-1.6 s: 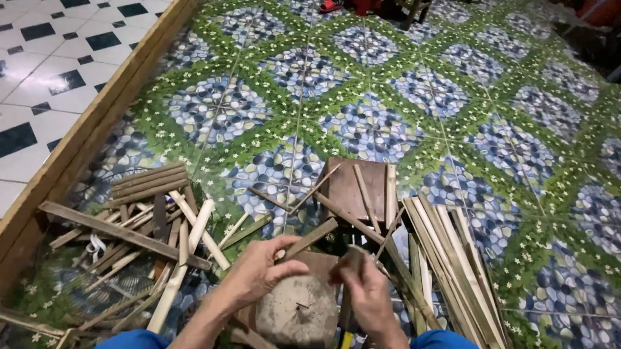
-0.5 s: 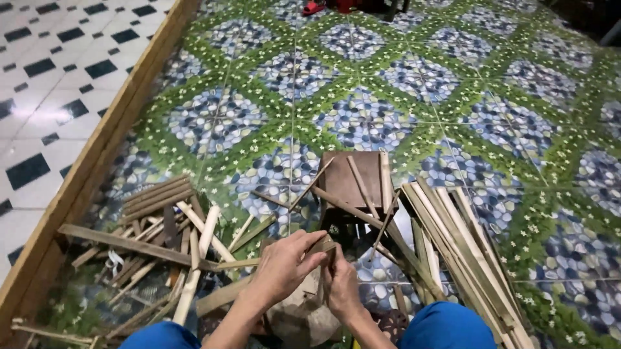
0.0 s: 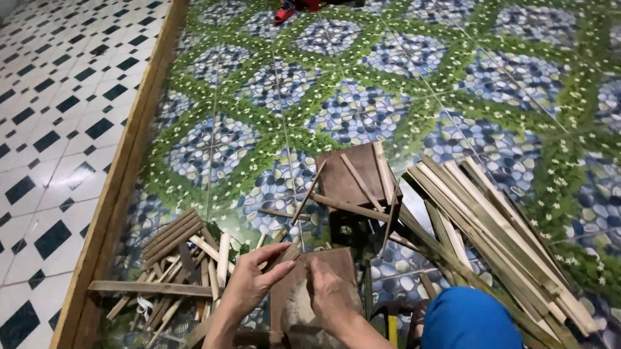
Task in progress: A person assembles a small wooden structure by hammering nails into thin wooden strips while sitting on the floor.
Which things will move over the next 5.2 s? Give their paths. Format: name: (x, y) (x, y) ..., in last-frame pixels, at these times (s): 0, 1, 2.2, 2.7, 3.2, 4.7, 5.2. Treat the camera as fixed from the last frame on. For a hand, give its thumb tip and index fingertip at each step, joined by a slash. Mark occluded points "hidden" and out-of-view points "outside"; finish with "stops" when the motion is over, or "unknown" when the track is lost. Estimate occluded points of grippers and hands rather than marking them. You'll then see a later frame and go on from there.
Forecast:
claw hammer with yellow and black handle: (392, 330) (392, 330) (392, 330) (392, 330) (392, 330) hidden (387, 276)
long flat wooden strip: (244, 294) (242, 300) (244, 302) (242, 302) (242, 303) (232, 275) (218, 316)
short wooden strip: (310, 281) (310, 281) (310, 281) (310, 280) (310, 279) hidden (288, 293)
left hand: (292, 267)/(292, 247) (296, 270)/(296, 252) (297, 270)/(297, 250) (296, 269)/(295, 249) (296, 270)/(297, 252) (291, 270)/(298, 257) (291, 281)/(293, 260)

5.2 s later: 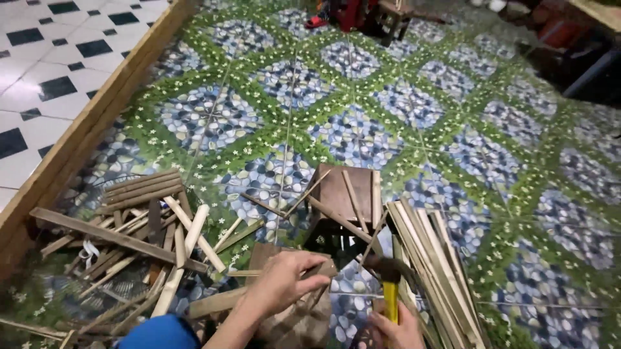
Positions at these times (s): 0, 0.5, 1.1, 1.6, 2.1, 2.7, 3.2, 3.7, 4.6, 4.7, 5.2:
claw hammer with yellow and black handle: (390, 302) (351, 283) (350, 290) (385, 306) (393, 306) (403, 307) (400, 292) (368, 300) (360, 313) (358, 308) (367, 307)
long flat wooden strip: (243, 296) (301, 286) (264, 309) (241, 314) (264, 316) (271, 321) (265, 322) (265, 319) (273, 324) (275, 325) (286, 317)
short wooden strip: (318, 293) (322, 306) (327, 322) (329, 305) (332, 302) (338, 306) (330, 306) (331, 307) (329, 319) (332, 320) (343, 317)
left hand: (326, 283)/(327, 263) (327, 294)/(328, 273) (335, 299)/(331, 281) (328, 294)/(314, 290) (329, 288)/(322, 267) (345, 287)/(336, 276) (341, 285)/(329, 286) (337, 288)/(335, 272) (336, 294)/(336, 298) (338, 293)/(339, 299) (346, 292)/(345, 304)
right hand: (373, 317)/(378, 310) (336, 291)/(347, 272) (337, 295)/(348, 277) (364, 310)/(366, 293) (375, 306)/(372, 297) (384, 307)/(380, 302) (385, 293)/(372, 274) (349, 283)/(350, 274) (336, 296)/(341, 290) (336, 292)/(339, 287) (348, 295)/(348, 289)

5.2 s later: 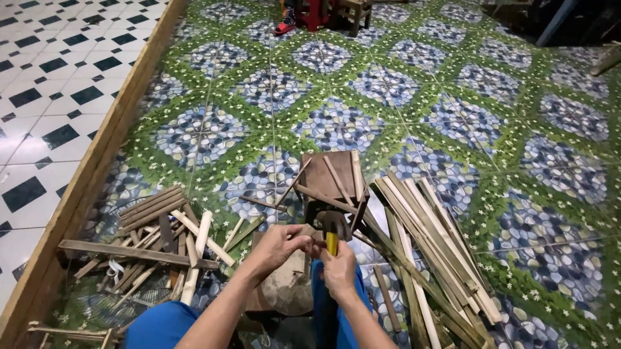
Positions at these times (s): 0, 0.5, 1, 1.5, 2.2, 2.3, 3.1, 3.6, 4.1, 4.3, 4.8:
claw hammer with yellow and black handle: (331, 251) (347, 225) (334, 206) (335, 226) (344, 240) (340, 240) (336, 222) (330, 243) (315, 242) stops
long flat wooden strip: (262, 269) (259, 270) (260, 266) (256, 265) (258, 258) (259, 259) (254, 265) (263, 269) (265, 279) stops
short wooden strip: (310, 261) (304, 257) (302, 255) (304, 252) (306, 248) (306, 249) (301, 251) (301, 256) (308, 259) hidden hidden
left hand: (308, 241)/(310, 251) (309, 237)/(311, 236) (303, 236)/(299, 225) (307, 235)/(299, 243) (306, 230)/(306, 234) (304, 231)/(301, 240) (303, 236)/(298, 222) (301, 234)/(305, 233) (296, 230)/(303, 229) stops
right hand: (321, 249)/(321, 245) (338, 227)/(339, 217) (327, 208)/(313, 193) (325, 222)/(328, 224) (336, 234)/(337, 232) (331, 238)/(332, 242) (324, 226)/(330, 214) (319, 244)/(319, 225) (303, 239)/(306, 230) (303, 238)/(306, 233) (304, 242)/(308, 235)

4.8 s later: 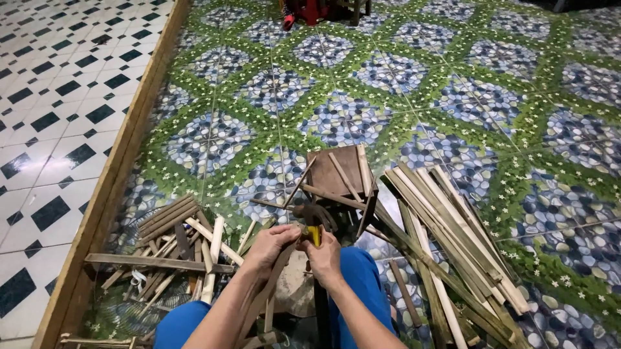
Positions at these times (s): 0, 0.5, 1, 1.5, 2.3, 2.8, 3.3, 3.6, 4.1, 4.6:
claw hammer with yellow and black handle: (315, 244) (315, 245) (316, 245) (335, 233) (320, 212) (321, 223) (325, 246) (318, 246) (320, 244) (331, 242)
right hand: (305, 243)/(309, 236) (305, 242)/(307, 238) (304, 241)/(307, 237) (312, 226)/(320, 216) (311, 217)/(301, 215) (315, 229)/(319, 216) (311, 243)/(312, 232) (306, 242)/(308, 233) (310, 239)/(309, 233) (318, 226)/(319, 229)

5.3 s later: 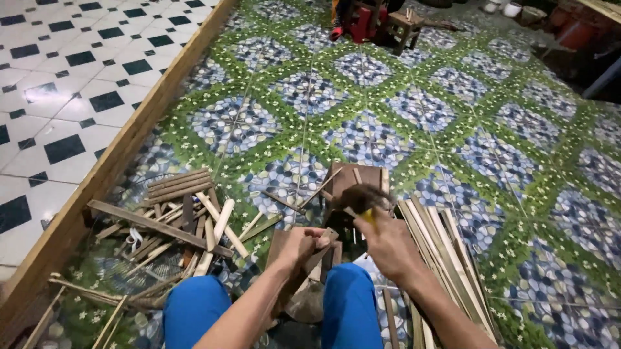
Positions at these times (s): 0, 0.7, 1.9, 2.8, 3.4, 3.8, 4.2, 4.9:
claw hammer with yellow and black handle: (370, 221) (371, 222) (343, 264) (342, 258) (375, 246) (365, 235) (372, 218) (371, 222)
right hand: (360, 219)/(351, 202) (362, 222)/(366, 223) (335, 255)/(335, 251) (332, 255)/(333, 247) (366, 242)/(368, 239) (358, 236)/(361, 231) (352, 220)/(361, 211) (363, 223)/(350, 210)

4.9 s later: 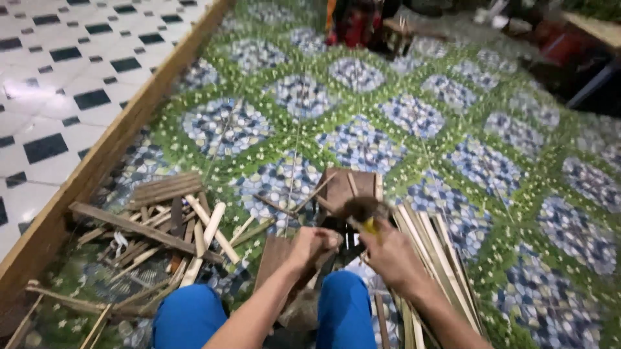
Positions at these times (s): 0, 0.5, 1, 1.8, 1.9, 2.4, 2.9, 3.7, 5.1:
claw hammer with yellow and black handle: (372, 230) (372, 243) (374, 252) (370, 239) (375, 230) (366, 245) (377, 238) (342, 268) (340, 267)
left hand: (333, 243)/(338, 241) (322, 242)/(329, 241) (327, 242)/(324, 238) (330, 242)/(336, 251) (325, 235)/(334, 245) (335, 242)/(340, 244) (327, 240)/(338, 235) (330, 242)/(335, 236) (330, 241)/(333, 239)
right hand: (363, 231)/(350, 217) (367, 245)/(368, 234) (370, 251)/(371, 249) (366, 243)/(359, 238) (370, 231)/(359, 219) (368, 247)/(363, 240) (365, 241)/(374, 228) (337, 252)/(334, 248) (335, 255)/(336, 252)

